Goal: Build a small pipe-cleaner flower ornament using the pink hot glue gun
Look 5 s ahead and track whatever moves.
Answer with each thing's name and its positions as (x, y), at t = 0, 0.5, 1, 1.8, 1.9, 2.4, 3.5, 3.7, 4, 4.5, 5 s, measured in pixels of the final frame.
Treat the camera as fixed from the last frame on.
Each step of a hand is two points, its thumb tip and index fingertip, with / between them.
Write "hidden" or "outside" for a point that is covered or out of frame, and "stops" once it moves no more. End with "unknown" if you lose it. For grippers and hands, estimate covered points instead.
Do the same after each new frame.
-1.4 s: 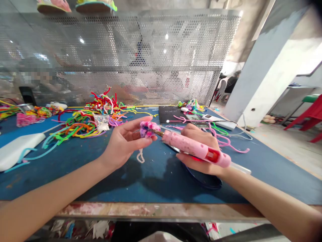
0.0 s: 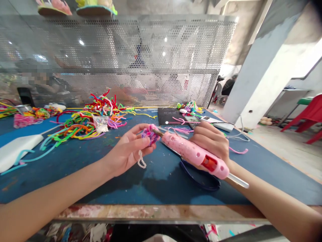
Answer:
pink hot glue gun: (193, 153) (189, 154) (193, 149) (188, 149) (185, 148) (190, 129) (192, 141) (193, 141) (189, 141) (191, 144) (192, 140)
pink and purple pipe-cleaner flower ornament: (150, 134) (150, 136) (147, 133) (147, 129) (147, 128) (145, 125) (149, 132) (149, 132) (150, 132) (149, 130) (147, 134)
left hand: (151, 140)/(150, 129) (151, 141)/(150, 130) (152, 143)/(147, 128) (149, 137)/(152, 122) (147, 135)/(151, 121) (146, 129)/(145, 121) (150, 134)/(150, 129) (150, 134)/(150, 129) (149, 133)/(149, 128) (148, 131)/(147, 126) (146, 132)/(150, 129)
right hand: (186, 143)/(192, 152) (188, 142)/(184, 149) (179, 150)/(191, 153) (181, 145)/(196, 151) (184, 140)/(196, 149) (184, 133)/(188, 135) (179, 145)/(176, 144) (179, 145)/(176, 143) (177, 146)/(182, 148) (179, 147)/(185, 150) (179, 147)/(177, 146)

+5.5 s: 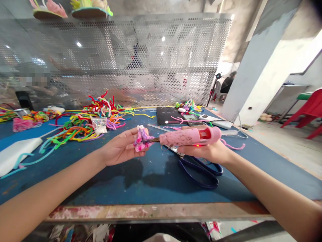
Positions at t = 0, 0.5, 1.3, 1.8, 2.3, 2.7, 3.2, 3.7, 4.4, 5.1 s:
pink hot glue gun: (187, 137) (188, 141) (192, 142) (192, 142) (184, 143) (181, 143) (180, 148) stops
pink and purple pipe-cleaner flower ornament: (142, 140) (139, 142) (138, 143) (136, 144) (137, 142) (150, 139) (160, 142) (161, 142) (163, 146) (162, 148)
left hand: (141, 136)/(145, 135) (142, 135)/(141, 142) (141, 134)/(142, 142) (135, 134)/(138, 142) (140, 135)/(138, 141) (150, 139)/(152, 138) (155, 142)/(154, 138) (159, 152)/(156, 142) (159, 159)/(155, 147) (159, 156)/(159, 152)
right hand: (177, 152)/(168, 142) (177, 156)/(168, 150) stops

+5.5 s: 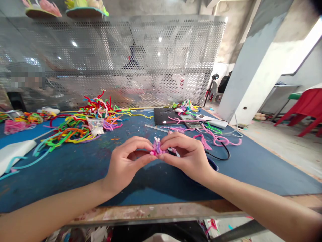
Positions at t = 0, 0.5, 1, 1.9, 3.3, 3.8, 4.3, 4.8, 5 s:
pink and purple pipe-cleaner flower ornament: (157, 148) (157, 144) (164, 132) (154, 140) (151, 142) stops
left hand: (155, 155)/(154, 153) (156, 158)/(154, 144) (129, 119)/(128, 120) (156, 149)/(150, 140) (149, 149)/(146, 143) stops
right hand: (159, 157)/(160, 152) (159, 149)/(162, 146) (168, 135)/(169, 132) (159, 150)/(160, 141) (167, 145)/(162, 140) (163, 149)/(165, 150) (159, 152)/(156, 142) (162, 150)/(159, 144) (178, 134)/(175, 141)

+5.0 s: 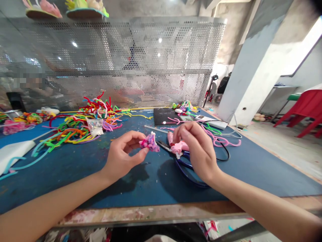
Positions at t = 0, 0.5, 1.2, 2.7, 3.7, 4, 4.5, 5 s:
pink and purple pipe-cleaner flower ornament: (150, 143) (150, 143) (152, 145) (156, 143) (155, 148) (156, 145) (156, 146) (153, 145)
left hand: (147, 149)/(145, 142) (148, 149)/(145, 142) (149, 151)/(146, 145) (151, 150)/(153, 146) (150, 155)/(153, 153) (152, 152)/(154, 148) (155, 156)/(156, 148) (153, 149)/(150, 141)
right hand: (176, 135)/(174, 142) (167, 142)/(170, 152) (175, 133)/(177, 147) (161, 149)/(159, 145) (161, 154)/(156, 155) (161, 151)/(158, 152) (162, 152)/(160, 152) (162, 151)/(162, 146)

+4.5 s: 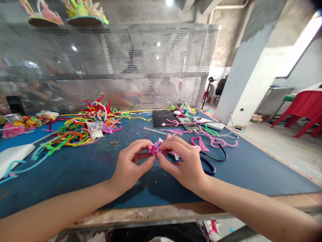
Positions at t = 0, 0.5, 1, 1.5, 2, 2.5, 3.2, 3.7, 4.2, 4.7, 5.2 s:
pink hot glue gun: (171, 137) (171, 137) (171, 137) (176, 146) (148, 117) (139, 125) stops
pink and purple pipe-cleaner flower ornament: (155, 148) (153, 146) (149, 148) (139, 137) (148, 158) (146, 158) (148, 152) (148, 150) (149, 149) (148, 149) (147, 144)
left hand: (154, 157)/(155, 150) (152, 151)/(150, 143) (149, 152)/(147, 143) (138, 137)/(138, 135) (144, 163)/(145, 156) (143, 163)/(144, 156) (147, 158)/(146, 150) (146, 156)/(146, 146) (147, 155)/(146, 145) (147, 153)/(146, 147) (146, 147)/(144, 142)
right hand: (161, 153)/(159, 153) (160, 153)/(161, 147) (180, 128)/(191, 144) (194, 153)/(178, 145) (148, 126)/(148, 125) (160, 129)/(161, 129) (170, 134)/(171, 136) (170, 135)/(171, 136) (172, 137)/(172, 137) (174, 137)/(172, 138) (173, 136)/(174, 139)

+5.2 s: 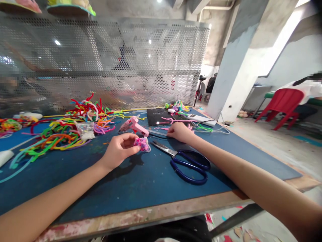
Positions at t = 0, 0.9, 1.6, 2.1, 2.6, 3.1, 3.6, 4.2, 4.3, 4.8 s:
right hand: (169, 134)/(170, 137) (170, 134)/(170, 135) (168, 136)/(169, 137) (167, 134)/(171, 136) (168, 134)/(170, 136) (166, 132)/(170, 135) (168, 133)/(168, 133) (170, 135)/(159, 136) (172, 135)/(161, 137) (170, 133)/(160, 133)

